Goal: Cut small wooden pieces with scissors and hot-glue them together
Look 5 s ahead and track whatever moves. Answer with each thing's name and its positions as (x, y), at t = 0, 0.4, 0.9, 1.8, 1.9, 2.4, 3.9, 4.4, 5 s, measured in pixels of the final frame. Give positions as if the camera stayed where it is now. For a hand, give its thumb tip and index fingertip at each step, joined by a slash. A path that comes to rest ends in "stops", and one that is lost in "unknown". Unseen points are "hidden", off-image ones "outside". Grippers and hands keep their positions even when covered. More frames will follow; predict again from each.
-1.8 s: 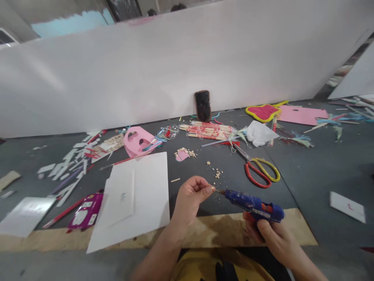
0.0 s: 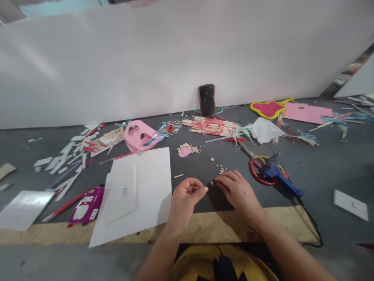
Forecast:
cluster of glued wooden pieces: (212, 183) (212, 183) (212, 184) (226, 195) (226, 195) (226, 196) stops
small wooden piece: (207, 189) (207, 191) (207, 190) (222, 195) (223, 195) (224, 196) hidden hidden hidden
left hand: (206, 187)/(202, 187) (207, 188)/(202, 188) (205, 188)/(201, 189) (222, 194)/(217, 192) (222, 194)/(217, 192) (224, 196)/(218, 193) stops
right hand: (219, 182)/(214, 182) (216, 181)/(212, 184) (214, 183)/(210, 183) (227, 196)/(223, 193) (228, 196)/(224, 193) (227, 198)/(224, 195) (231, 199)/(228, 198) (230, 200)/(227, 200) (229, 202)/(224, 196)

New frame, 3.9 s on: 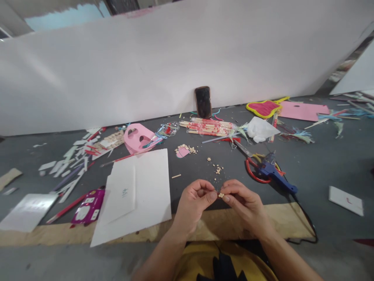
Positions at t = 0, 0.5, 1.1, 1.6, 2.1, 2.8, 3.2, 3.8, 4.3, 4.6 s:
blue hot glue gun: (274, 173) (274, 173) (274, 173) (274, 173) (274, 173) (274, 173) (273, 175) (302, 174) (260, 199) (258, 199)
cluster of glued wooden pieces: (221, 195) (220, 197) (219, 196) (219, 199) (227, 188) (230, 192) stops
small wooden piece: hidden hidden hidden hidden hidden hidden (221, 172) (217, 185) (214, 186) (215, 188)
left hand: (219, 193)/(213, 190) (219, 194)/(213, 191) (219, 195)/(213, 188) (219, 195)/(212, 187) (207, 189)/(207, 181) (215, 165)/(217, 166) (221, 172)/(221, 175) (217, 184)/(216, 185) (213, 185)/(210, 183) (215, 186)/(211, 185)
right hand: (223, 195)/(221, 195) (223, 197)/(220, 197) (223, 199)/(217, 193) (223, 200)/(218, 195) (230, 191)/(227, 189) (258, 194)/(252, 188) (276, 182)/(278, 172) (288, 183)/(284, 174) (268, 209)/(250, 215) (265, 208)/(248, 215)

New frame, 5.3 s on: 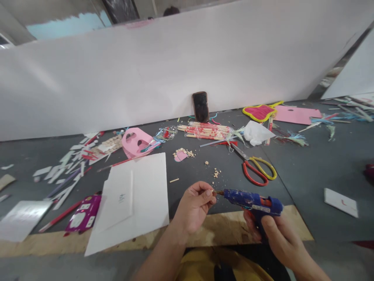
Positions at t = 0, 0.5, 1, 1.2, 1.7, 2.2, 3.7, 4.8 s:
blue hot glue gun: (255, 203) (256, 203) (260, 202) (280, 187) (267, 175) (270, 177) stops
cluster of glued wooden pieces: (228, 196) (228, 196) (228, 196) (228, 196) (228, 196) (226, 194) (223, 205) (222, 208)
small wooden piece: (213, 193) (214, 192) (213, 191) (211, 191) (210, 193) (213, 194) (220, 205) hidden
left hand: (214, 191)/(209, 190) (213, 191)/(210, 191) (213, 189)/(209, 189) (212, 189)/(207, 189) (210, 190)/(207, 191) (214, 193)/(210, 192) (221, 204)/(221, 203) (221, 205)/(223, 209)
right hand: (261, 211)/(252, 226) (260, 212)/(253, 230) (267, 213)/(253, 223) (278, 198)/(261, 200) (263, 181)/(264, 171) (228, 196)/(228, 196) (227, 206)/(222, 203) (228, 209)/(223, 206)

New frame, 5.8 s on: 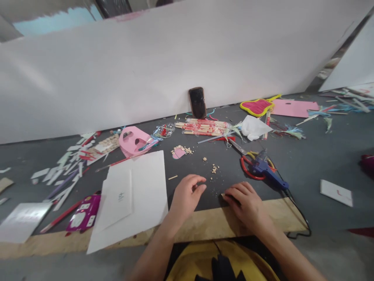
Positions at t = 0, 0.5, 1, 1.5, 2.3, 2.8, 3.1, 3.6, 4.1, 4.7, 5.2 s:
blue hot glue gun: (267, 171) (267, 171) (266, 169) (278, 166) (257, 196) (255, 196) (256, 197) (257, 198) (257, 198) (256, 199) (265, 168)
small wooden piece: hidden hidden (213, 172) (210, 180) (211, 181) (212, 185) (213, 186) (213, 186) (213, 187) (213, 187) (207, 182)
left hand: (205, 184)/(208, 181) (212, 171)/(214, 174) (214, 172)/(213, 175) (208, 178)/(207, 181) (209, 181)/(209, 182) (211, 184)/(210, 183) (212, 184)/(211, 184) (213, 185)/(212, 185) (213, 185)/(212, 185) (212, 184)/(211, 185) (207, 183)/(206, 183)
right hand: (226, 195)/(224, 196) (235, 197)/(231, 191) (264, 176)/(264, 166) (274, 170)/(276, 160) (258, 202)/(251, 187) (256, 201)/(249, 188) (256, 201)/(250, 188) (256, 202)/(251, 189) (256, 203)/(251, 189) (255, 204)/(251, 191) (264, 172)/(267, 159)

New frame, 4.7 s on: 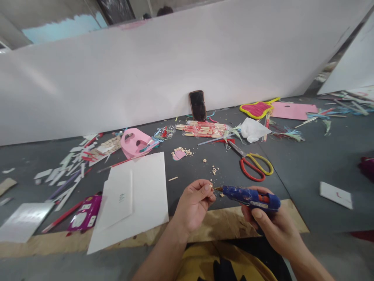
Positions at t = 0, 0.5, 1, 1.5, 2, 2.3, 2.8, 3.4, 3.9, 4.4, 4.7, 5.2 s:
blue hot glue gun: (254, 199) (264, 169) (267, 172) stops
cluster of glued wooden pieces: (221, 195) (221, 195) (221, 195) (221, 197) (221, 199) (221, 202) stops
small wooden piece: (212, 187) (206, 183) (208, 184) (215, 193) (220, 198) hidden hidden hidden hidden hidden hidden hidden
left hand: (211, 185)/(210, 186) (206, 183)/(205, 184) (207, 184)/(207, 185) (215, 192)/(215, 194) (220, 198)/(220, 200) (221, 200)/(220, 201) (224, 203)/(216, 193) (223, 204)/(217, 192) (222, 203)/(217, 192) (222, 202)/(219, 194) (222, 202)/(219, 194) (218, 198)/(217, 194)
right hand: (253, 204)/(249, 192) (263, 173)/(266, 160) (222, 197)/(228, 196) (222, 199)/(223, 196) (223, 200)/(223, 198) (224, 202)/(223, 200) (225, 205)/(222, 203) (225, 207)/(223, 205) stops

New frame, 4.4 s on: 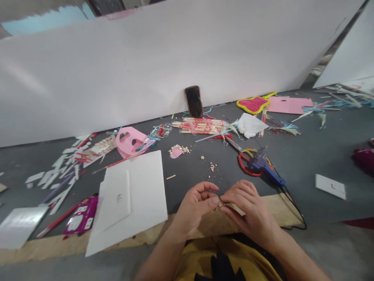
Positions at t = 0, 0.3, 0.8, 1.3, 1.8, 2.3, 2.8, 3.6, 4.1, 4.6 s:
blue hot glue gun: (264, 166) (264, 166) (264, 166) (264, 166) (264, 166) (264, 166) (264, 166) (264, 166) (260, 166) (263, 177)
cluster of glued wooden pieces: (220, 205) (221, 204) (221, 202) (220, 193) (224, 186) stops
small wooden piece: hidden hidden hidden hidden hidden hidden (206, 170) (192, 172) (212, 183) (209, 179)
left hand: (220, 199)/(217, 190) (221, 199)/(217, 190) (217, 195)/(215, 190) (198, 184)/(199, 179) (206, 170)/(209, 168) (211, 168)/(214, 171) (206, 169)/(208, 171) (193, 172)/(193, 172) (213, 182)/(213, 184) (210, 179)/(209, 181)
right hand: (223, 205)/(221, 203) (226, 206)/(220, 202) (225, 204)/(221, 202) (223, 194)/(221, 193) (227, 191)/(224, 186) (228, 192)/(224, 188) (230, 190)/(225, 182) (236, 183)/(236, 173) (259, 171)/(264, 160) (257, 186)/(256, 171)

